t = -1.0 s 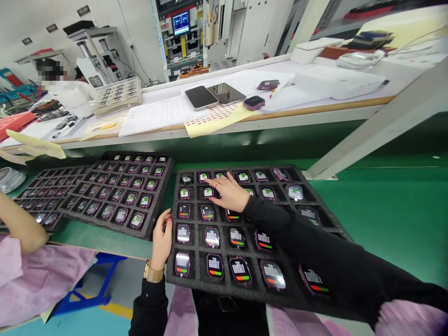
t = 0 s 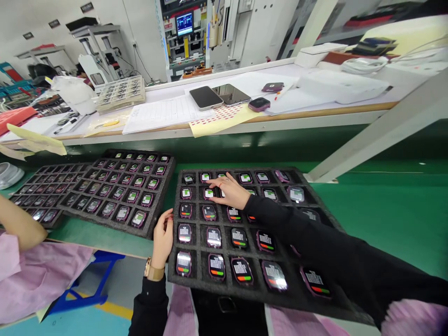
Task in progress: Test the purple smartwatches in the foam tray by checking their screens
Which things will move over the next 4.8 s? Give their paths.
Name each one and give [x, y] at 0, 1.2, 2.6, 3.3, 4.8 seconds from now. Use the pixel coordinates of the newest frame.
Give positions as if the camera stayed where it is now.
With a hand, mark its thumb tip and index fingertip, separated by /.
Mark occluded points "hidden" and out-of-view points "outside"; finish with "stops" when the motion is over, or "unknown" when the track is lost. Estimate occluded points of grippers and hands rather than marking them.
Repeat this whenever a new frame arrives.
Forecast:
right hand: [211, 198]/[205, 185] [217, 201]/[202, 192] [192, 201]/[180, 190] [240, 201]/[223, 188] [287, 199]/[270, 192]

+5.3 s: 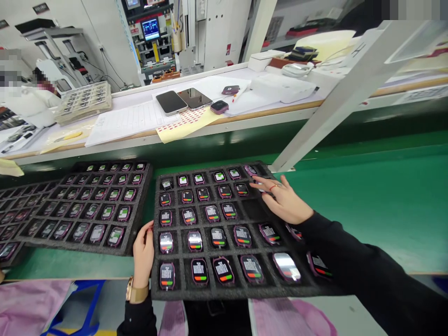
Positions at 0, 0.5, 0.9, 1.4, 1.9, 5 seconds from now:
left hand: [150, 229]/[153, 223] [150, 228]/[153, 222] [150, 228]/[153, 222] [150, 229]/[153, 224] [149, 229]/[153, 224] [111, 265]/[109, 257]
right hand: [262, 193]/[249, 180] [273, 194]/[258, 186] [276, 191]/[262, 182] [264, 182]/[257, 178] [280, 172]/[266, 178] [324, 191]/[306, 189]

